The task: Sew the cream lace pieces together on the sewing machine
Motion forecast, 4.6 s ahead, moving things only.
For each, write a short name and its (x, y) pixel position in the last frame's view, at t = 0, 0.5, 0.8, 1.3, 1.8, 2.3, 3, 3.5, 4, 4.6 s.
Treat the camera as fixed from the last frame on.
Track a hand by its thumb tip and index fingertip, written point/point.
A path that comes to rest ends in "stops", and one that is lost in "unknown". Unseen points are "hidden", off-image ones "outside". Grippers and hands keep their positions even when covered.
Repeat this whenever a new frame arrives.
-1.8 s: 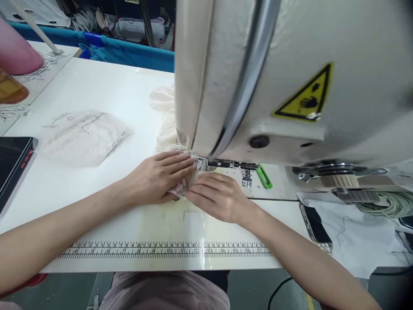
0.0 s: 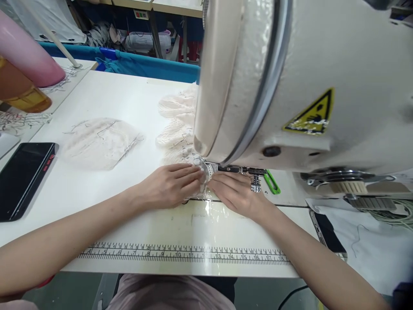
cream lace piece: (196, 172) (192, 169) (190, 165) (188, 161) (187, 158) (185, 155) (184, 154) (183, 152) (183, 151) (179, 149)
cream lace piece: (101, 143) (101, 143) (101, 143) (101, 143) (101, 143) (101, 143) (101, 143) (101, 143) (101, 143) (90, 141)
left hand: (195, 190)/(201, 182) (190, 179)/(192, 179) (188, 177)/(195, 173) (192, 181)/(203, 171) (193, 181)/(205, 171) (194, 179)/(205, 170) (198, 179)/(204, 170) (198, 178)/(204, 169) (197, 178)/(202, 167) (132, 146)/(131, 146)
right hand: (216, 185)/(207, 186) (213, 183)/(204, 185) (212, 181)/(201, 183) (216, 179)/(206, 177) (214, 175)/(207, 173) (216, 173)/(210, 167) (210, 183)/(206, 172) (209, 182)/(205, 170) (211, 181)/(208, 169) (220, 178)/(215, 170)

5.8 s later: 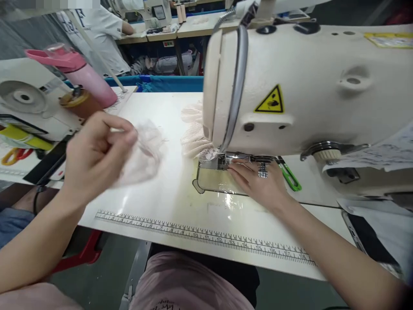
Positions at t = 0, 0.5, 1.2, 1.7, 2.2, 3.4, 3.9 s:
cream lace piece: (134, 161) (210, 198) (207, 185) (208, 186) (208, 184) (215, 173) (212, 168)
left hand: (135, 132)/(130, 132) (216, 179)/(220, 176) (221, 178)/(223, 165) (223, 179)/(224, 165) (222, 178)/(225, 164) (215, 197)/(211, 188) (212, 184)/(213, 187)
right hand: (234, 169)/(230, 164) (242, 168)/(231, 164) (234, 170)/(225, 164) (234, 171)/(228, 160) (238, 172)/(228, 159) (229, 189)/(228, 192) (226, 190)/(222, 189)

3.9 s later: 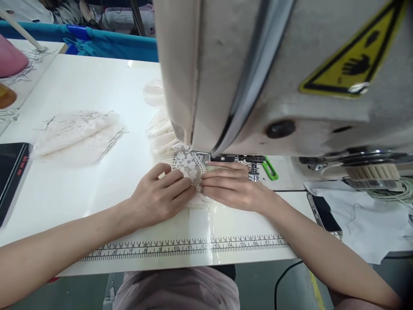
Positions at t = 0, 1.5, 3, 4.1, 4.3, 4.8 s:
cream lace piece: (189, 171) (187, 166) (185, 166) (182, 163) stops
left hand: (190, 188)/(192, 191) (194, 187)/(205, 178) (187, 179)/(202, 166) (187, 175)/(193, 169) (185, 176)/(192, 168) (182, 175)/(194, 165)
right hand: (208, 191)/(203, 192) (215, 177)/(205, 178) (209, 172)/(201, 167) (209, 169)/(197, 166) (204, 172)/(195, 168) (200, 177)/(195, 179)

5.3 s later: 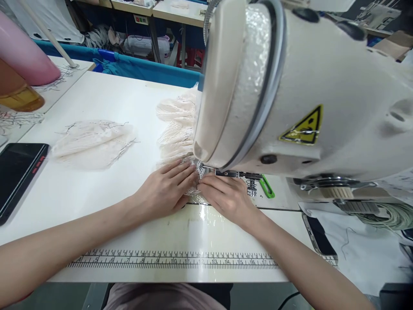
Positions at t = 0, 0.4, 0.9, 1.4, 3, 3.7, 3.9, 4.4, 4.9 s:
cream lace piece: (190, 174) (191, 174) (192, 173) (188, 170) (186, 165) (185, 162) (185, 162) (182, 159) (181, 155)
right hand: (207, 187)/(201, 189) (211, 185)/(204, 184) (214, 182)/(208, 180) (210, 184)/(200, 181) (210, 181)/(203, 177) (210, 182)/(205, 173) (207, 186)/(204, 178) (204, 187)/(202, 174) (211, 185)/(204, 174)

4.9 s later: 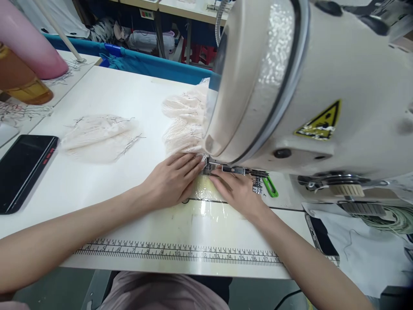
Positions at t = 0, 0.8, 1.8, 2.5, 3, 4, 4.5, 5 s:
cream lace piece: (100, 137) (79, 132) (199, 206) (198, 188) (197, 188) (198, 179) (196, 177) (194, 177)
left hand: (196, 180)/(204, 164) (70, 107)/(71, 116) (203, 201)/(210, 187) (201, 184)/(208, 169) (200, 182)/(208, 170) (195, 196)/(204, 188) (197, 190)/(208, 179) (191, 186)/(208, 174)
right hand: (215, 181)/(209, 170) (220, 178)/(215, 175) (224, 186)/(212, 191) (220, 181)/(208, 176) (224, 181)/(211, 174) (215, 187)/(207, 188) (216, 184)/(210, 188) (212, 185)/(203, 186)

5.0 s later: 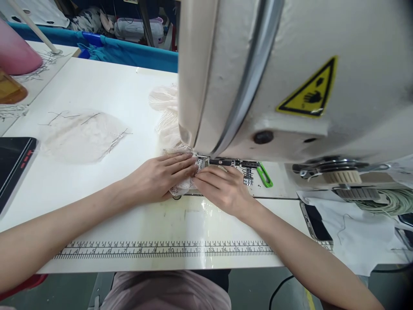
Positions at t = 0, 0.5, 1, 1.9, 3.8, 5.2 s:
cream lace piece: (184, 172) (185, 173) (187, 171) (183, 167) (181, 163) (182, 162)
left hand: (182, 182)/(199, 169) (184, 183)/(198, 167) (187, 182)/(201, 167) (175, 176)/(194, 166) (184, 178)/(195, 173) (183, 185)/(179, 187)
right hand: (205, 180)/(195, 182) (207, 177)/(198, 181) (208, 176)/(204, 176) (203, 175)/(196, 176) unknown

